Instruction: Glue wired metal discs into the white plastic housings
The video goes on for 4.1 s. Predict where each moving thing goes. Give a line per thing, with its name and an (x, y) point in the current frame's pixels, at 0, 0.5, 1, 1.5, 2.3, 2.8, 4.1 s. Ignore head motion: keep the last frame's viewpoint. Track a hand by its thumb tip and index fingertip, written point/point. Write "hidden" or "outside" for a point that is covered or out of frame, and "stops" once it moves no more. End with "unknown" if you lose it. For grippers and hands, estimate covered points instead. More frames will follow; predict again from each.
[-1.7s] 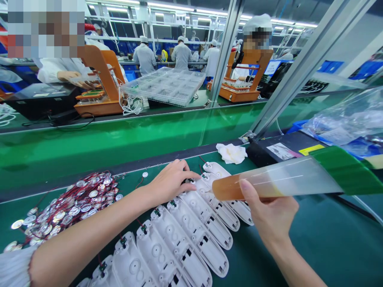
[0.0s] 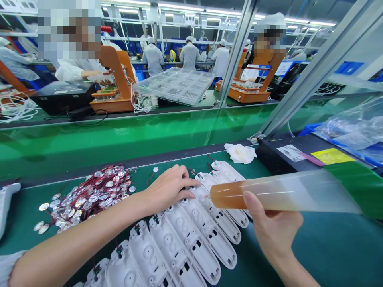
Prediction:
large glue syringe with amber adhesive and green cap: (293, 192) (289, 188) (295, 188) (293, 190) hidden hidden (286, 213)
left hand: (192, 194)/(201, 184) (194, 193)/(201, 184) (194, 193)/(201, 184) (194, 193)/(201, 184) (193, 195)/(202, 183) (186, 211)/(194, 198) (188, 210)/(195, 197)

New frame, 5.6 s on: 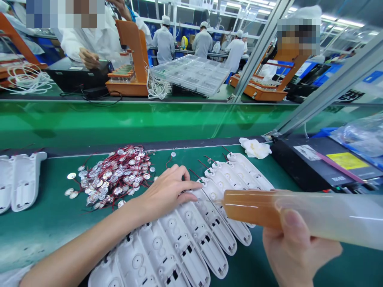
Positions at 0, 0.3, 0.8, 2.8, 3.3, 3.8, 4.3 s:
large glue syringe with amber adhesive and green cap: (314, 214) (296, 211) (292, 209) (295, 233) (274, 228) (274, 229) (277, 229)
left hand: (194, 197)/(202, 187) (192, 197)/(200, 187) (192, 198)/(199, 187) (178, 210)/(190, 196) (182, 212)/(191, 199) stops
right hand: (278, 203)/(286, 202) (246, 201)/(255, 196) (244, 199)/(252, 198) (266, 217)/(269, 211) (237, 216)/(249, 213) (235, 217)/(251, 211) (238, 216)/(251, 211)

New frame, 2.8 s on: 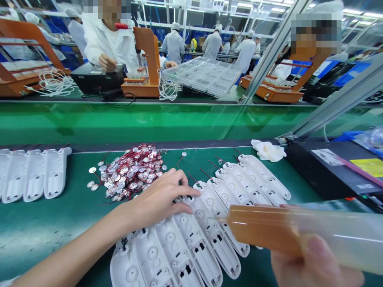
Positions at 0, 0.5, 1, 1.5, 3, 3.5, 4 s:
large glue syringe with amber adhesive and green cap: (317, 238) (293, 230) (293, 231) (297, 232) hidden (274, 245) hidden
left hand: (190, 207)/(202, 194) (194, 209)/(203, 197) (194, 210)/(202, 197) (193, 209)/(202, 197) (176, 215)/(187, 203) (178, 215)/(188, 204) (179, 215)/(188, 204)
right hand: (285, 218)/(287, 213) (253, 216)/(265, 214) stops

